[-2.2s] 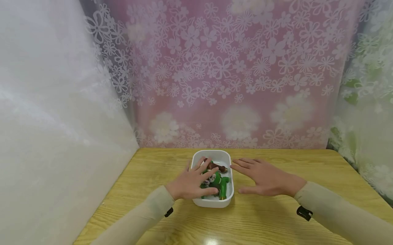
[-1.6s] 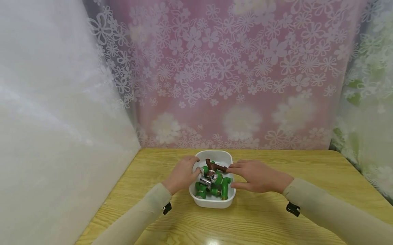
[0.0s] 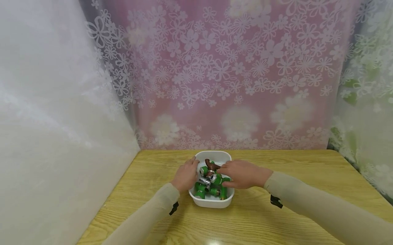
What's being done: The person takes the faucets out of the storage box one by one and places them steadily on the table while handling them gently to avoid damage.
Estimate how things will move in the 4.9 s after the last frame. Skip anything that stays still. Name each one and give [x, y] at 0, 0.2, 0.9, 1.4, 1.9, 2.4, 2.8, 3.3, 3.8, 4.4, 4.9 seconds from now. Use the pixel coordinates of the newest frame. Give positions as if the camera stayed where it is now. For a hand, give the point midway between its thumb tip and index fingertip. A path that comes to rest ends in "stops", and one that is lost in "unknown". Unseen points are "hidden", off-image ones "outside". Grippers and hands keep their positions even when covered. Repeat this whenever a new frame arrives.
green faucet: [222, 184] [222, 184] [222, 186] [222, 187] [221, 184] [222, 175] [229, 170] [242, 167] [250, 168] [254, 173] [250, 176]
right hand: [223, 179] [221, 179] [216, 182] [216, 181] [215, 176] [215, 168] [223, 164] [234, 162] [241, 164] [245, 170] [241, 173]

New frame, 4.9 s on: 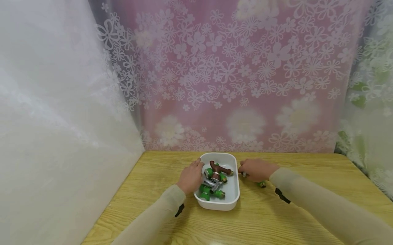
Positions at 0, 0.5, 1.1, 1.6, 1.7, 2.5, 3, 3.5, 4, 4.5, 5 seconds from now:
green faucet: [255, 179] [254, 179] [253, 175] [251, 176] [250, 176] [246, 177] [247, 179] [246, 178] [243, 179] stops
right hand: [246, 176] [245, 173] [254, 174] [251, 174] [251, 174] [248, 175] [248, 175] [248, 175] [247, 171] [240, 165] [229, 166]

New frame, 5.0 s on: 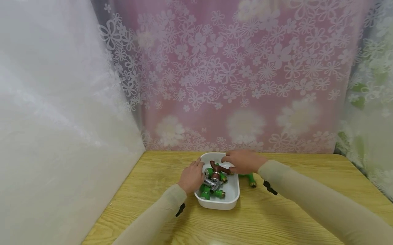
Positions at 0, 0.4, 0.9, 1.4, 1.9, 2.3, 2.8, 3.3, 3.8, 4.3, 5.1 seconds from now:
brown faucet: [218, 169] [218, 169] [215, 173] [215, 174] [214, 171] [214, 170] [217, 168] [231, 167] [245, 169] [257, 170] [266, 173]
right hand: [229, 166] [222, 170] [216, 175] [216, 175] [216, 172] [215, 169] [220, 169] [233, 167] [247, 169] [259, 172] [267, 174]

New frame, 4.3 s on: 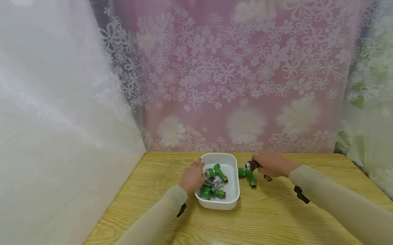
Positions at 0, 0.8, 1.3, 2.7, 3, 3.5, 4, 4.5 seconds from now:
brown faucet: [259, 166] [268, 167] [270, 168] stops
right hand: [260, 168] [268, 169] [267, 170] [266, 170] [264, 167] [251, 166] [240, 166] [229, 167]

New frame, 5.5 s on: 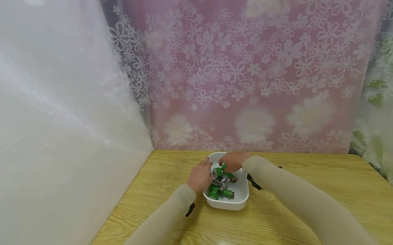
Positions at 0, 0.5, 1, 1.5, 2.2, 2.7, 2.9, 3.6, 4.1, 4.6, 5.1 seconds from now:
green faucet: [224, 171] [225, 173] [225, 172] [226, 170] [231, 165] [244, 163] [250, 163] [276, 169] [288, 170] [297, 172] [297, 173]
right hand: [226, 169] [225, 170] [226, 171] [226, 170] [231, 166] [243, 165] [251, 166] [273, 168] [286, 169] [295, 173] [294, 173]

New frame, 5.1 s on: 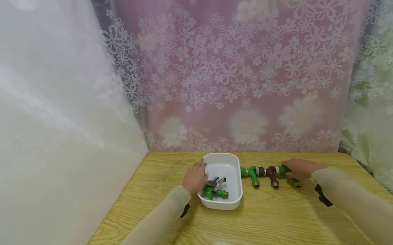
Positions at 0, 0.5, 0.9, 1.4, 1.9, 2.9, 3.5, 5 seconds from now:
right hand: [287, 172] [287, 174] [287, 175] [286, 172] [280, 168] [239, 170] [218, 175] [213, 186]

